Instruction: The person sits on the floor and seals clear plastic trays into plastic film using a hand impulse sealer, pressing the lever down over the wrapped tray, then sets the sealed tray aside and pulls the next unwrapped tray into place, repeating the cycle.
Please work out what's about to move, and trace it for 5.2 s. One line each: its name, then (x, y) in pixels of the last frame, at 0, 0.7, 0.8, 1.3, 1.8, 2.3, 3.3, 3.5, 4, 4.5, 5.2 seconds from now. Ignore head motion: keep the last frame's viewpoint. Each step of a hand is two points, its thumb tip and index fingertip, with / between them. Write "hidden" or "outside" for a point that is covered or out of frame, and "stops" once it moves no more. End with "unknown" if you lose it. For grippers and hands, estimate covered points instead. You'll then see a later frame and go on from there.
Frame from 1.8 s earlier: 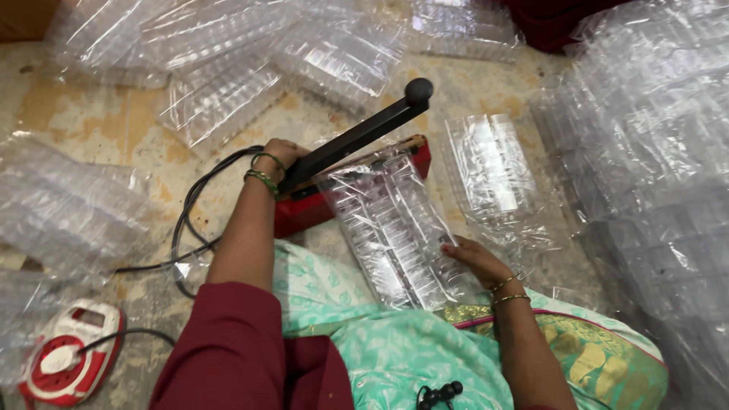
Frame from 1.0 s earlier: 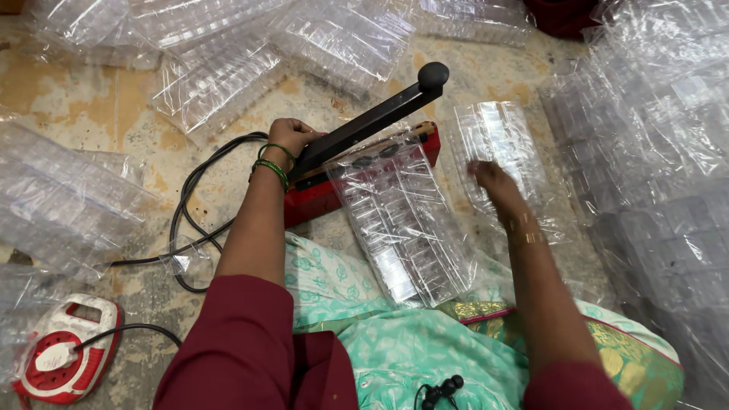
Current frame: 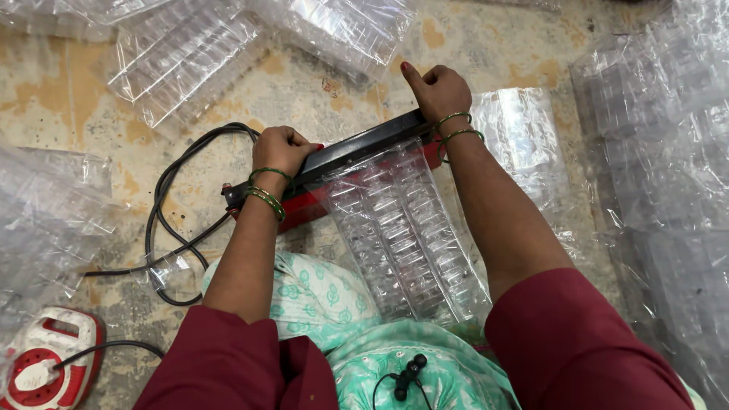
red impulse sealer with black lever: (347, 157) (348, 156) (349, 156) (338, 146) (334, 159) stops
clear plastic tray pack in film: (404, 237) (404, 240) (406, 237) (400, 220) (418, 224) (457, 168) hidden hidden hidden hidden hidden
clear plastic tray pack in film: hidden hidden hidden hidden hidden hidden hidden hidden hidden outside (368, 294)
left hand: (316, 148)/(305, 149) (317, 147)/(304, 149) (319, 146)/(304, 147) (327, 134)/(292, 116) (399, 246)/(378, 223) (413, 284)/(341, 220) outside outside (386, 273)/(389, 262) (414, 272)/(407, 241) (344, 318)/(307, 262)
right hand: (402, 68)/(424, 89) (407, 67)/(427, 88) (407, 65)/(428, 82) (468, 243)/(479, 218) (477, 297)/(470, 260) (501, 275)/(486, 227) (396, 126)/(373, 117) (652, 156)/(633, 139) outside outside (529, 180)/(534, 192)

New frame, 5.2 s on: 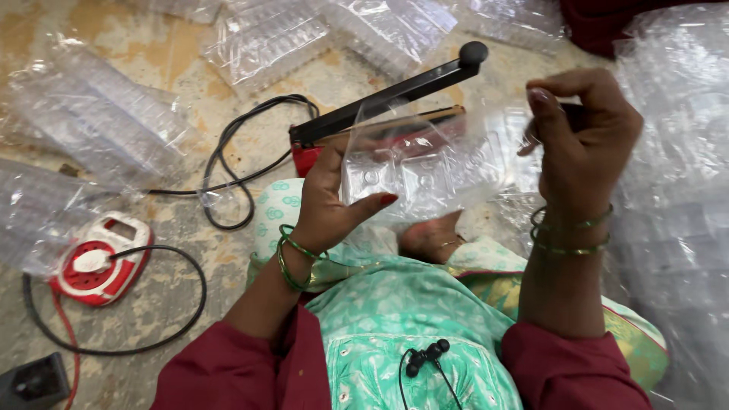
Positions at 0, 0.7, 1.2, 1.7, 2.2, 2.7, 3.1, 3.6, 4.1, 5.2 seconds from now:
red impulse sealer with black lever: (379, 114) (379, 114) (379, 114) (379, 114) (379, 114) (379, 114) (379, 114) (379, 114) (379, 114) (382, 135)
clear plastic tray pack in film: (416, 177) (430, 182) (432, 182) (435, 191) (548, 196) (499, 201) (445, 212) (421, 209) (426, 212) (427, 222)
left hand: (393, 199)/(374, 149) (391, 132)/(393, 130) (401, 145)/(397, 121) (466, 151)/(468, 144) (559, 31)/(516, 27) (485, 81)/(474, 81) (382, 103)/(375, 106) (369, 107)/(356, 110) (373, 109)/(359, 111) (365, 132)/(359, 134)
right hand: (538, 89)/(541, 97) (531, 138)/(513, 135) (525, 151)/(533, 153) (424, 211)/(454, 173) (563, 236)/(563, 216) (530, 224)/(525, 211) (484, 221)/(478, 207) (461, 215)/(452, 210) (528, 110)/(522, 116) (463, 98)/(455, 108)

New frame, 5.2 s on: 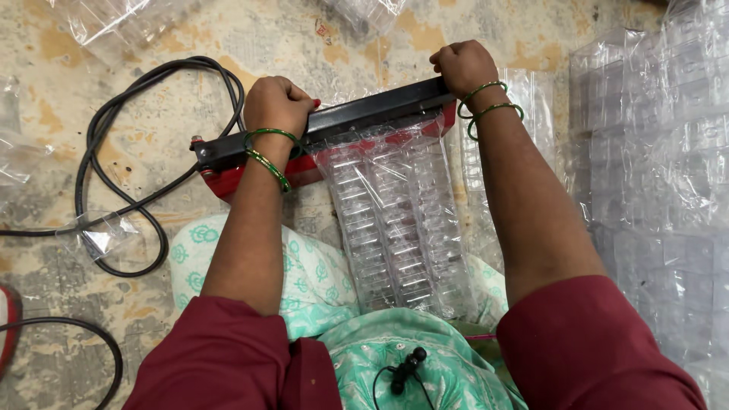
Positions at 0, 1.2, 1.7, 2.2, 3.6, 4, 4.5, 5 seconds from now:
clear plastic tray pack in film: (396, 222) (397, 224) (395, 225) (397, 218) (443, 204) outside outside hidden
left hand: (313, 101)/(305, 104) (312, 102)/(304, 105) (309, 102)/(303, 104) (315, 96)/(306, 98) (384, 230)/(367, 165) (379, 225)/(395, 196) (392, 232)/(404, 217) (358, 235)/(368, 215)
right hand: (447, 50)/(435, 62) (445, 45)/(433, 58) (444, 44)/(432, 58) (439, 36)/(431, 50) (459, 272)/(475, 227) (526, 84)/(510, 47) outside (626, 169)/(622, 148)

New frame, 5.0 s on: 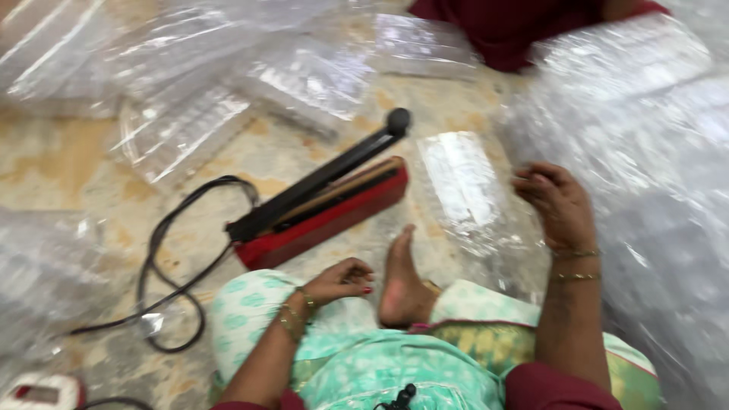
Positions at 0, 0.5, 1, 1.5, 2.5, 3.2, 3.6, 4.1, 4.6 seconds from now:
clear plastic tray pack in film: hidden (717, 123) (639, 151) (388, 309) (351, 268) (346, 245) (352, 241) (350, 245) (358, 250)
left hand: (364, 291)/(370, 274) (348, 292)/(342, 275) (412, 286)/(383, 216) (357, 321)/(348, 288) (267, 241)/(277, 247) (278, 232)/(286, 240) (309, 249)/(296, 244) (291, 244)/(277, 241) (299, 239)/(301, 231)
right hand: (540, 176)/(532, 164) (678, 160)/(701, 146) outside (447, 213)/(440, 202) (448, 193)/(435, 187) (411, 277)/(404, 224) (420, 225)/(432, 219) (436, 227)/(442, 219) (448, 242)/(460, 239)

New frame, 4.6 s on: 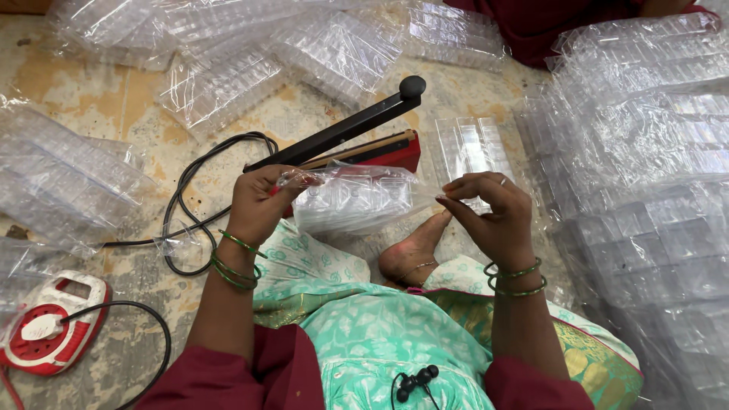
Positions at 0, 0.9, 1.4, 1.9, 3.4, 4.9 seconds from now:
red impulse sealer with black lever: (336, 141) (336, 141) (336, 141) (336, 141) (340, 167) (337, 159)
clear plastic tray pack in film: (359, 199) (487, 210) (480, 193) (423, 221) (396, 235) (395, 232)
left hand: (308, 185)/(311, 179) (630, 107)/(589, 89) (467, 75)/(453, 73) (358, 136)/(348, 133) (336, 163)/(327, 165) (336, 152)/(325, 155)
right hand: (443, 200)/(453, 197) (431, 276)/(435, 263) (505, 233)/(508, 218) (457, 235)/(450, 222) (419, 112)/(416, 128) (418, 94)/(430, 92)

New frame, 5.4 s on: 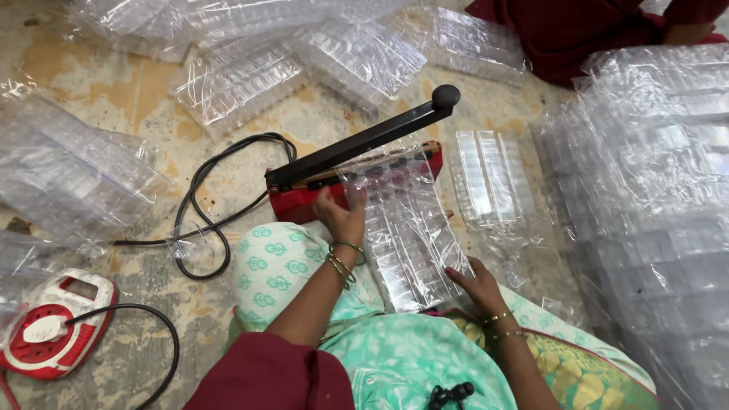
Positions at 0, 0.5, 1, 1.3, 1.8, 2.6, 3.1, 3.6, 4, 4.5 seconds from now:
clear plastic tray pack in film: (408, 233) (432, 231) (368, 98) (342, 5) outside hidden hidden hidden hidden hidden
clear plastic tray pack in film: hidden hidden hidden hidden hidden (688, 170) (683, 114) (423, 230) (397, 210) (404, 211)
left hand: (363, 192)/(326, 185) (404, 246)/(390, 214) (328, 196)/(342, 180) (361, 201)/(375, 195) (353, 202)/(373, 199) (322, 202)/(329, 203) (341, 206)/(342, 199) (418, 270)/(400, 180) (346, 192)/(363, 187) (350, 158)/(367, 165)
right hand: (452, 271)/(459, 260) (467, 298)/(469, 264) (442, 175)/(439, 161) (385, 23)/(384, 29) (399, 79)/(391, 60) (654, 209)/(606, 204) outside/(723, 138) (551, 175)/(504, 195) (485, 158)/(449, 182) (529, 170)/(490, 171)

